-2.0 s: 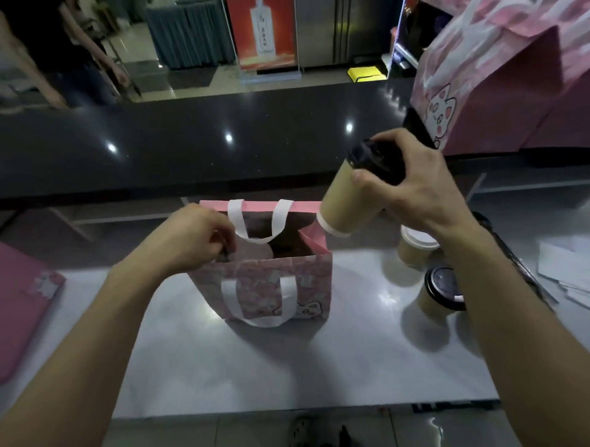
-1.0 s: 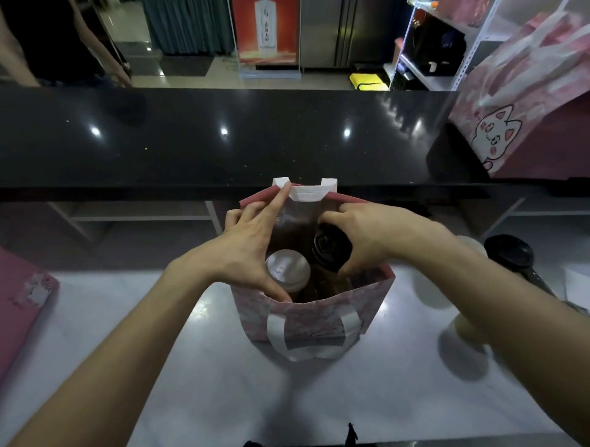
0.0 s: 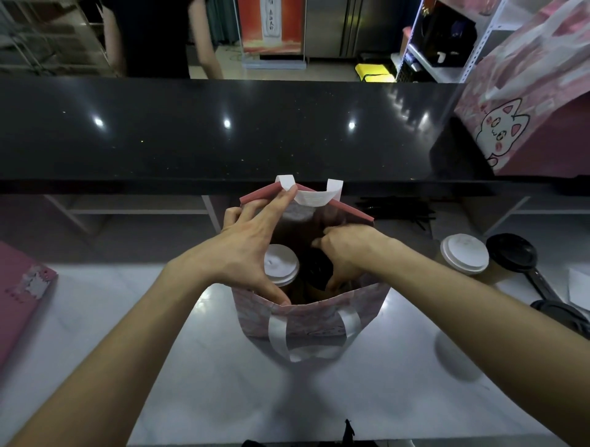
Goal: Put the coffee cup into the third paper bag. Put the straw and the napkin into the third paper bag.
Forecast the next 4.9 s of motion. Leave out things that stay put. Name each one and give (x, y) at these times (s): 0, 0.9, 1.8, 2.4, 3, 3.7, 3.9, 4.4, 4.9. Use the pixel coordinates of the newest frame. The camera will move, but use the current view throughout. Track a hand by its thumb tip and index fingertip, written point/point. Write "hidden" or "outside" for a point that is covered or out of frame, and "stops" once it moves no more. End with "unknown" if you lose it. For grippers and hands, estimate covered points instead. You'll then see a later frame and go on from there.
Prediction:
pink paper bag with white handles: (309, 290) (238, 279) stops
pair of wrapped black straws: hidden (566, 289) (566, 289) (529, 256) (561, 258) (565, 252) (566, 246) outside outside
left hand: (291, 305)/(292, 186) (503, 254)/(496, 225) outside/(580, 261) (576, 256)/(574, 262) outside outside outside outside outside
right hand: (322, 289)/(315, 251) (562, 250)/(558, 230) (589, 295)/(589, 300) (571, 309)/(575, 312) outside outside outside outside outside

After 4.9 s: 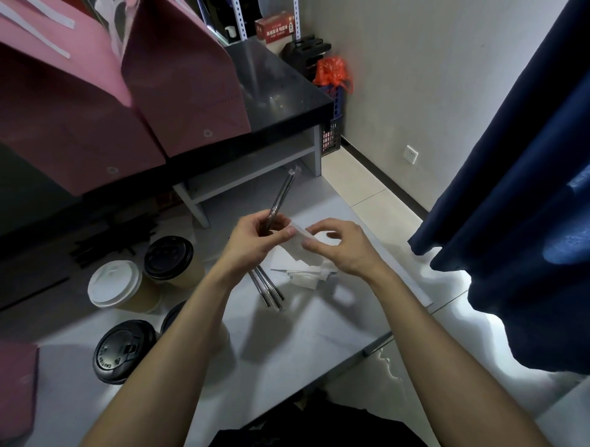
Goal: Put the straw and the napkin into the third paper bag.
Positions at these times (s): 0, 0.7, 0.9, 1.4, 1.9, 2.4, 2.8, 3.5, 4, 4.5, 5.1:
pair of wrapped black straws: (276, 206) (246, 202) (243, 201) (220, 189) (226, 189) (233, 194) (232, 193) (225, 189) (226, 189) (232, 190) (216, 181)
white folded napkins: (300, 235) (272, 217) (271, 222) (252, 215) (258, 223) (265, 227) (263, 226) (257, 223) (256, 223) (260, 225) (259, 215)
white napkin: hidden (307, 280) (306, 275) (303, 231) (311, 298) stops
white napkin: hidden hidden hidden hidden (297, 249) (296, 250) (283, 261) stops
white napkin: hidden hidden hidden hidden hidden hidden (316, 241) (311, 253) (305, 205) stops
left hand: (292, 230)/(287, 228) (259, 219)/(254, 220) (257, 218)/(250, 219) (235, 200)/(229, 207) (240, 203)/(236, 207) (249, 208)/(244, 211) (247, 208)/(244, 210) (240, 204)/(235, 208) (241, 205)/(235, 208) (245, 206)/(240, 209) (237, 201)/(232, 204)
right hand: (305, 242)/(307, 235) (312, 292)/(314, 288) (315, 276)/(314, 278) (331, 202)/(330, 209) (331, 252)/(336, 267) (310, 250)/(311, 252) (331, 238)/(333, 235) (317, 248)/(317, 245) (313, 212)/(315, 209) (327, 235)/(329, 235) (280, 223)/(273, 201)

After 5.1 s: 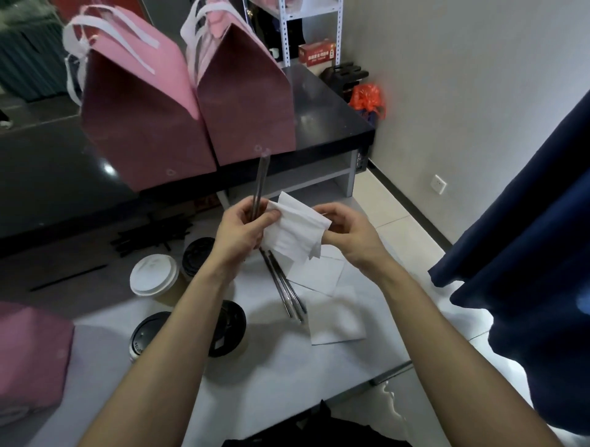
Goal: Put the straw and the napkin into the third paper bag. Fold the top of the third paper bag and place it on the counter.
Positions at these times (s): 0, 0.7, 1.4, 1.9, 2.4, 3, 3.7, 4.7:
pink paper bag with white handles: (32, 359) (32, 359) (32, 359) outside outside outside outside outside
pair of wrapped black straws: (259, 192) (169, 214) outside outside hidden hidden hidden hidden
white folded napkins: (297, 228) (157, 229) outside outside hidden hidden hidden hidden
left hand: (279, 213)/(273, 215) (159, 240)/(169, 242) outside outside outside outside outside outside
right hand: (316, 238)/(312, 217) (174, 227)/(169, 219) outside outside outside outside outside outside

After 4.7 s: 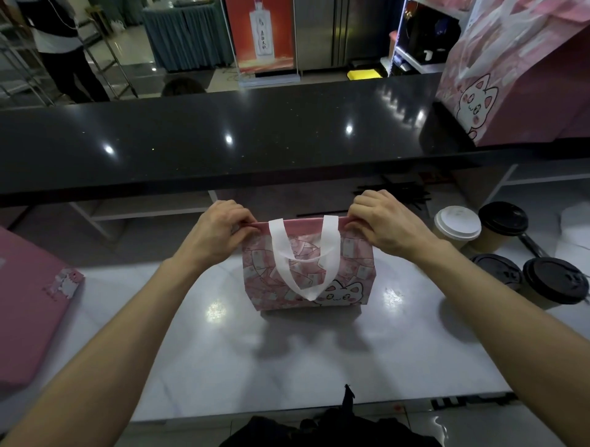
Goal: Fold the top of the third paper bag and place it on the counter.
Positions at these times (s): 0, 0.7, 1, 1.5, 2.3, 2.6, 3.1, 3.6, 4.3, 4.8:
pink paper bag with white handles: (307, 265) (310, 265) (309, 266) (309, 265) (316, 259) (334, 264) (336, 257) (332, 264) (386, 157) (431, 96)
left hand: (253, 232)/(251, 228) (310, 238)/(297, 220) (298, 228)/(294, 228) (274, 236)/(272, 220) (265, 208)/(272, 199) (277, 230)/(277, 218) (299, 290)/(295, 294) (334, 343)/(297, 262) (383, 243)/(327, 126) (437, 144)/(406, 57)
right hand: (348, 224)/(354, 223) (305, 243)/(316, 226) (311, 227)/(317, 232) (344, 237)/(349, 223) (378, 231)/(375, 230) (350, 288)/(356, 276) (379, 289)/(387, 297) (343, 335)/(373, 261) (401, 246)/(449, 142) (446, 144)/(471, 74)

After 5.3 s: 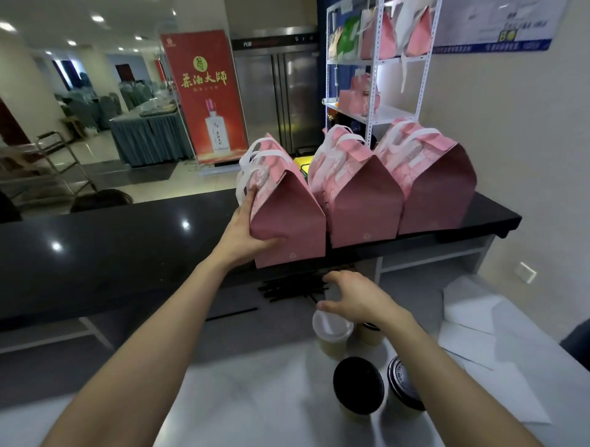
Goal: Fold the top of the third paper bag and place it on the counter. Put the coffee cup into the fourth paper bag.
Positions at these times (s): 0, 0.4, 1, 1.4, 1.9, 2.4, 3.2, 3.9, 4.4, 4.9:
pink paper bag with white handles: outside outside outside outside outside outside outside (176, 439) (229, 381) (219, 388)
paper cup with white lid: (333, 332) (333, 332) (333, 332) (333, 332) (333, 332) (333, 332) (333, 332) (333, 332) (327, 328) (311, 303)
left hand: (289, 240)/(257, 179) (296, 233)/(263, 175) (169, 348)/(167, 313) outside outside outside outside (150, 340)/(136, 344) (210, 302)/(211, 296) (184, 321)/(160, 312)
right hand: (318, 303)/(326, 275) (319, 298)/(326, 274) (233, 338)/(240, 305) (66, 436)/(93, 386) outside outside outside (301, 417)/(294, 389) (322, 342)/(332, 298) (298, 315)/(303, 278)

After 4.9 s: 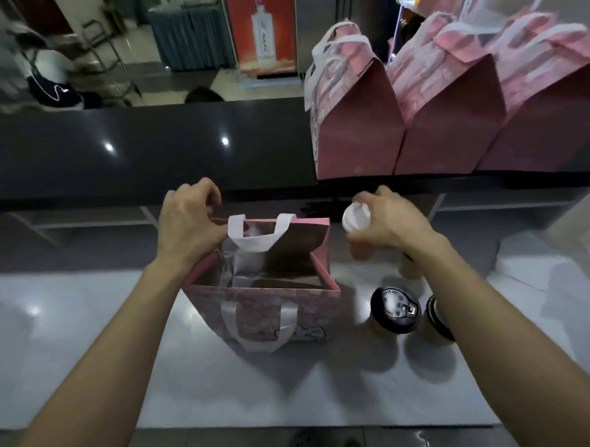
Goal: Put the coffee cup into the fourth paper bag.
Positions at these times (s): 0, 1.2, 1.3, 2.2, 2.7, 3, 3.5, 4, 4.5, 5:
pink paper bag with white handles: (265, 286) (276, 287) (275, 290) (262, 299) (271, 302) (271, 302) (259, 298) (259, 293) stops
paper cup with white lid: (360, 228) (267, 282) (262, 283) (254, 277) stops
paper cup with black lid: (395, 312) (395, 312) (395, 312) (395, 312) (391, 309) (382, 278) (291, 227) (269, 257) (288, 277) (289, 280)
left hand: (238, 222)/(217, 209) (227, 299)/(223, 215) (224, 319)/(225, 218) (216, 243)/(221, 227) (339, 246)/(354, 237) (322, 236)/(331, 226) (237, 282)/(254, 255) (243, 314)/(250, 211) (245, 312)/(253, 212) (245, 312)/(255, 212)
right hand: (347, 235)/(356, 202) (278, 295)/(250, 258) (278, 299)/(249, 255) (272, 263)/(261, 261) (376, 322)/(382, 273) (368, 290)/(377, 257) (281, 211)/(285, 181) (254, 278)/(263, 224) (300, 297)/(279, 243) (297, 301)/(281, 246)

